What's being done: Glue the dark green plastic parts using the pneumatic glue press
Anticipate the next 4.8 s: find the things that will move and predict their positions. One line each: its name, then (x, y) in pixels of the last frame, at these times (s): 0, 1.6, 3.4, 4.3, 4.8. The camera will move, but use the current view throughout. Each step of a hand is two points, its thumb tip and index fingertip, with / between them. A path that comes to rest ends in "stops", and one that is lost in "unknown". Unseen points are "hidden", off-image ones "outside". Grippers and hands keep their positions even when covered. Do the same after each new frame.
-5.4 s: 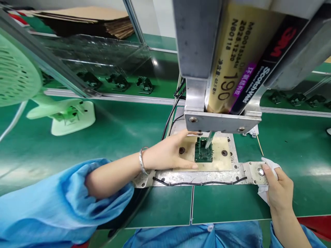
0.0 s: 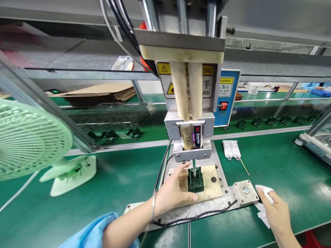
white wiping cloth: (264, 203) (256, 195) (261, 198) (261, 196) (266, 194)
right hand: (257, 189)/(258, 195) (246, 183)/(247, 181) (255, 181)/(254, 178) (256, 182)/(254, 179) (262, 185)/(260, 187)

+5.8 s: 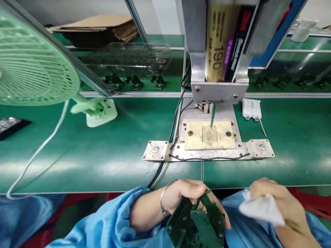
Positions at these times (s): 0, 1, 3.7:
white wiping cloth: (261, 208) hidden (274, 159)
dark green plastic part: (197, 224) (199, 217) (175, 72)
dark green plastic part: (158, 82) (158, 82) (142, 118)
left hand: (204, 190)/(224, 225) outside/(190, 196) (151, 121)/(149, 119)

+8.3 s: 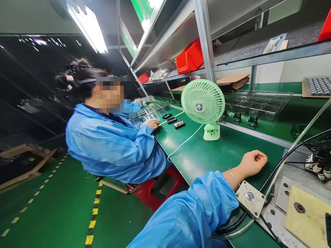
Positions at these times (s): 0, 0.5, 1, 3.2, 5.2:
dark green plastic part: (328, 226) (328, 226) (328, 226) hidden (280, 122)

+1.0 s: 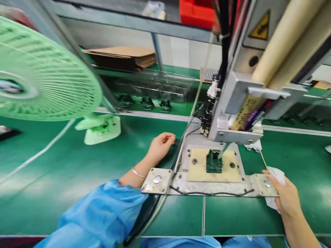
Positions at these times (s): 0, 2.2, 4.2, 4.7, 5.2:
white wiping cloth: (275, 185) outside hidden hidden (278, 187)
dark green plastic part: (214, 161) outside (186, 106) stops
dark green plastic part: (165, 105) (165, 105) (165, 105) (171, 106) (162, 137)
left hand: (177, 135)/(175, 138) outside (189, 107)/(186, 101) (175, 107)/(172, 105) (165, 141)/(164, 140)
right hand: (269, 177)/(269, 173) outside unknown

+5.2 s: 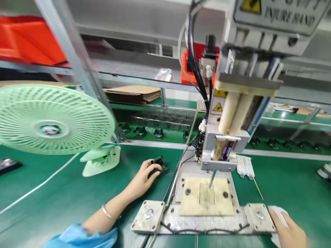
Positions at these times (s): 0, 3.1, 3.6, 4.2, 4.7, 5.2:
white wiping cloth: (278, 220) (269, 212) (270, 213) (275, 225) (276, 225) (273, 227)
dark green plastic part: (160, 166) hidden hidden (210, 192) stops
right hand: (270, 208)/(272, 216) (255, 199)/(261, 204) (257, 199)/(261, 204) (262, 207)/(264, 205) (263, 209)/(267, 207) (260, 208)/(263, 209)

